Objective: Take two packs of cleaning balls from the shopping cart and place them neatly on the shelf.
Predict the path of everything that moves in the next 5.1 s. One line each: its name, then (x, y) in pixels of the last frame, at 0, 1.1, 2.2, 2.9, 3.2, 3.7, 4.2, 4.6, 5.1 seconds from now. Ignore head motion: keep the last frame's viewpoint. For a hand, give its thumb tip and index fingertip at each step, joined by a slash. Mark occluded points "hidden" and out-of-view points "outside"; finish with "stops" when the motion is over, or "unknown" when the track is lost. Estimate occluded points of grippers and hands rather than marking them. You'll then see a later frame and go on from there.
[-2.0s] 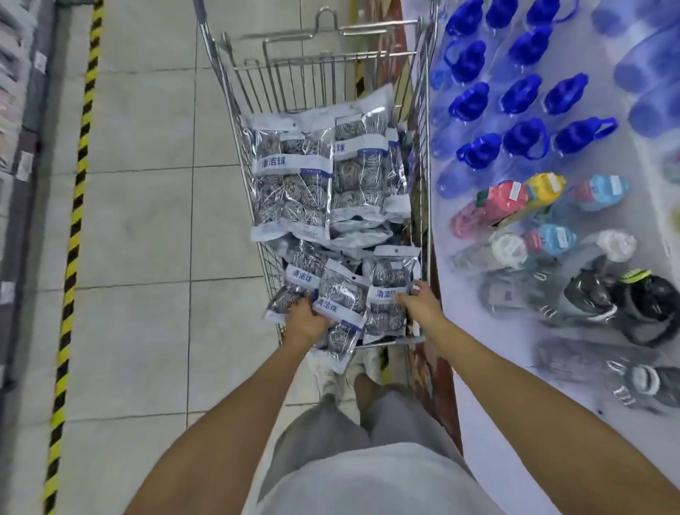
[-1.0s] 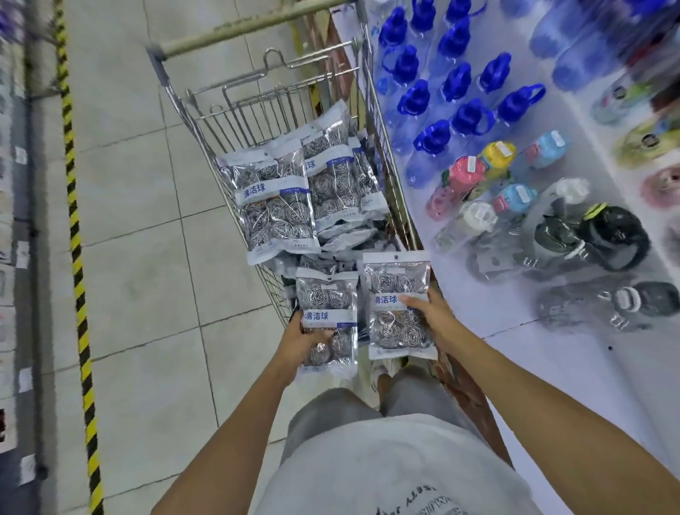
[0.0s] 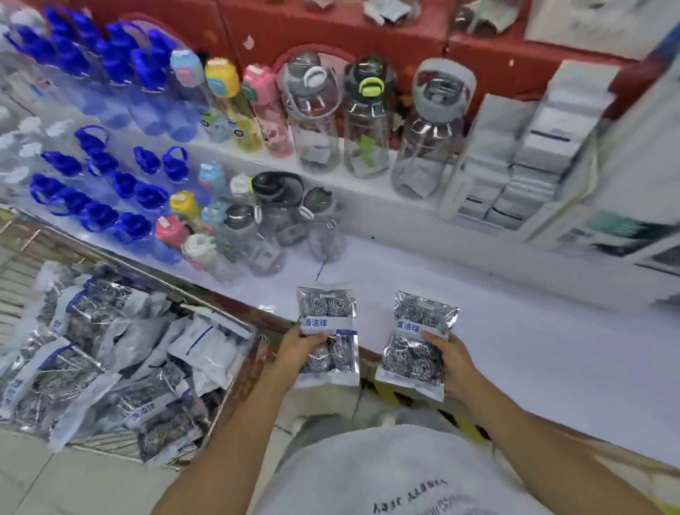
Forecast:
silver pack of cleaning balls: (327, 334) (359, 279) (360, 269) stops
silver pack of cleaning balls: (418, 344) (412, 296) (406, 281) stops
silver pack of cleaning balls: (149, 416) (149, 416) (149, 416) (149, 416) (149, 416) (149, 416) (158, 406) (153, 414) (157, 415)
silver pack of cleaning balls: hidden hidden hidden (202, 350) (202, 350) (202, 350) (198, 341) (195, 328) (202, 339)
left hand: (331, 337)/(325, 329) (360, 282)/(353, 280) (340, 274)/(329, 267) (239, 397)/(227, 397) (181, 450)/(163, 453) (136, 437)/(117, 440) (159, 412)/(146, 414) (147, 418)/(140, 415) (146, 429)/(150, 422)
right hand: (418, 335)/(421, 332) (409, 293)/(421, 297) (410, 286)/(419, 285) (305, 343)/(300, 323) (236, 381)/(233, 366) (185, 383)/(197, 354) (188, 373)/(206, 331) (199, 343)/(202, 332) (214, 342)/(203, 339)

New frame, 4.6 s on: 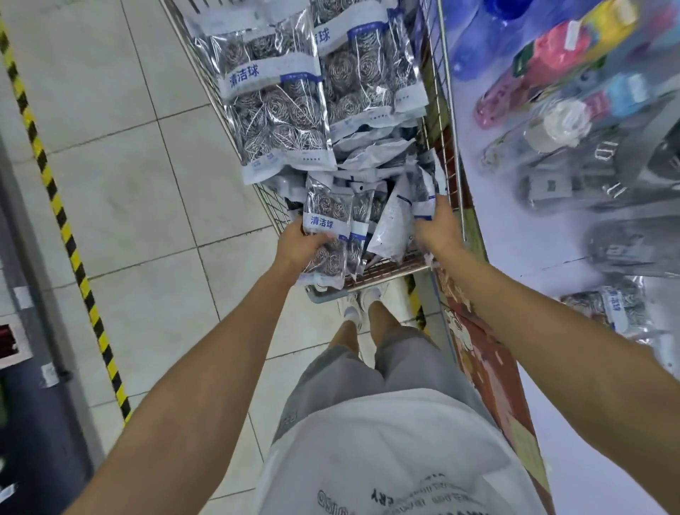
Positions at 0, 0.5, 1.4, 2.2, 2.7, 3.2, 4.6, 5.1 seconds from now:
silver pack of cleaning balls: (326, 230) (351, 263) (546, 481) (632, 491) (649, 449) (646, 434) (641, 430) (641, 430)
silver pack of cleaning balls: (426, 196) (465, 255) outside outside outside (645, 492) (651, 481) (651, 481)
left hand: (328, 238)/(322, 225) (345, 273)/(347, 265) (555, 492)/(535, 458) (666, 505)/(624, 454) (670, 463)/(634, 417) (648, 442)/(638, 401) (618, 498)/(589, 450) (415, 447)/(397, 420)
right hand: (417, 218)/(426, 206) (472, 272)/(468, 258) outside outside outside (651, 494)/(645, 504) outside (512, 480)/(515, 442)

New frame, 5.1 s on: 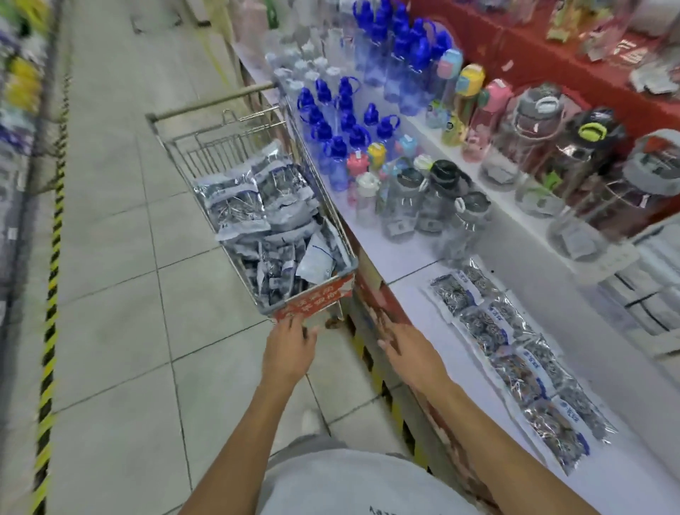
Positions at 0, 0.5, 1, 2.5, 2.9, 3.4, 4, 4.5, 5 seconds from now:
silver pack of cleaning balls: hidden hidden (268, 259) (300, 264) (294, 261) (305, 282) (380, 357) (459, 493) (533, 488)
silver pack of cleaning balls: (316, 260) (316, 260) (315, 259) (338, 258) (344, 255) (369, 297) (443, 434) outside outside
left hand: (314, 327)/(305, 321) (263, 287)/(256, 286) (277, 271)/(272, 275) (301, 260)/(296, 273) (292, 262)/(285, 261) (294, 282)/(299, 276) (367, 362)/(377, 347) (452, 514)/(458, 480) (542, 509)/(529, 478)
right hand: (382, 338)/(388, 329) (307, 267)/(316, 267) (303, 245)/(327, 247) (324, 245)/(333, 255) (334, 242)/(341, 247) (356, 286)/(367, 292) (438, 433)/(449, 433) outside outside

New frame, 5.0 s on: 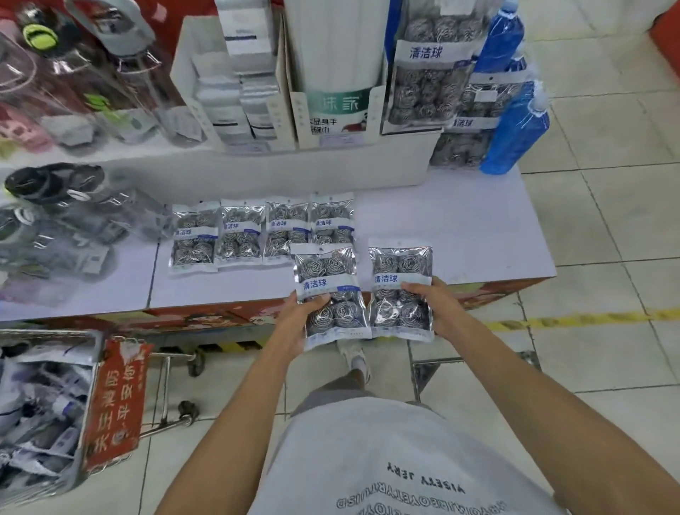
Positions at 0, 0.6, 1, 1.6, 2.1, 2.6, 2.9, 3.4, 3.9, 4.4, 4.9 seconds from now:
silver pack of cleaning balls: (330, 293) (336, 240) (335, 221) stops
silver pack of cleaning balls: (402, 289) (388, 240) (380, 224) stops
silver pack of cleaning balls: hidden hidden hidden hidden hidden hidden hidden hidden outside (24, 415) (43, 414)
left hand: (332, 301)/(321, 293) (335, 240)/(329, 239) (337, 225)/(328, 221) (327, 223)/(311, 227) (298, 234)/(288, 233) (243, 333)/(226, 338) (202, 451)/(182, 463) outside (19, 472)/(19, 479) (51, 439)/(47, 452) (54, 442)/(57, 449)
right hand: (400, 286)/(410, 281) (385, 235)/(395, 235) (378, 224)/(386, 223) (378, 223)/(393, 223) (363, 216)/(363, 209) (276, 284)/(264, 267) (231, 367)/(217, 352) (96, 437)/(94, 415) (16, 415)/(33, 401) (33, 412)/(53, 394) (45, 412)/(61, 396)

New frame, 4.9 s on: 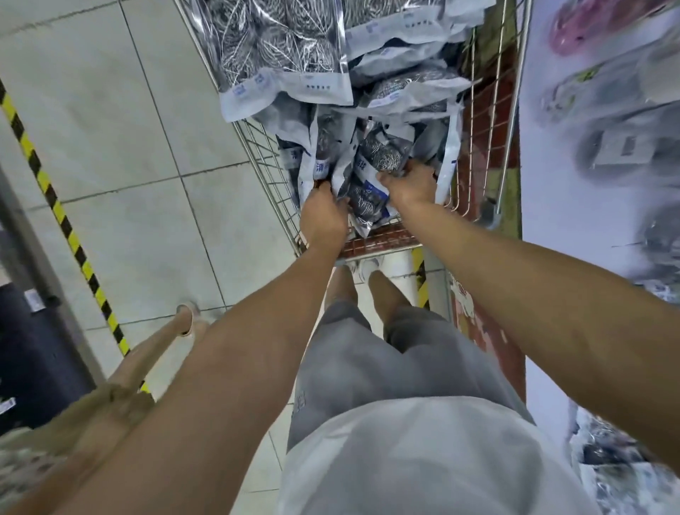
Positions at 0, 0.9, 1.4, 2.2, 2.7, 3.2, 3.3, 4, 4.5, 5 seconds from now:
silver pack of cleaning balls: (322, 161) (343, 217) (399, 293) outside outside outside outside (653, 459) (635, 431) (642, 437)
silver pack of cleaning balls: (376, 175) (460, 237) (501, 366) outside outside outside outside outside outside outside
left hand: (342, 198)/(334, 197) (333, 214)/(324, 198) (412, 330)/(390, 258) outside/(532, 502) outside outside outside (665, 488)/(648, 428) (648, 453)/(648, 393) (659, 467)/(655, 430)
right hand: (377, 171)/(393, 170) (484, 235)/(486, 219) (527, 359)/(517, 340) outside outside outside outside outside outside outside

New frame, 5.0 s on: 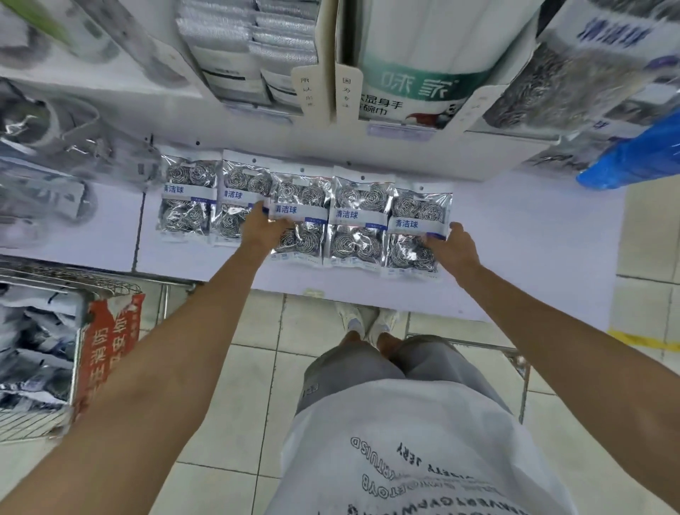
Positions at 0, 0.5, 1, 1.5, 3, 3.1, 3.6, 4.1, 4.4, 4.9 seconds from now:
silver pack of cleaning balls: hidden hidden hidden hidden (35, 380) (17, 387) outside outside (83, 338) (147, 256)
silver pack of cleaning balls: hidden hidden hidden hidden (29, 305) (8, 308) outside (89, 330) (178, 305) (237, 253)
left hand: (294, 220)/(274, 210) (243, 314)/(220, 300) (145, 473)/(127, 466) (28, 510)/(22, 505) (33, 386)/(30, 381) (20, 393)/(14, 388) outside outside/(16, 395) (68, 353)/(88, 326) (147, 267)/(147, 251)
right hand: (425, 239)/(446, 229) (343, 286)/(340, 258) (170, 403)/(165, 372) (74, 421)/(71, 389) (20, 314)/(30, 295) (0, 317)/(12, 298) outside (70, 334)/(100, 307) (156, 297)/(201, 274) (221, 238)/(273, 233)

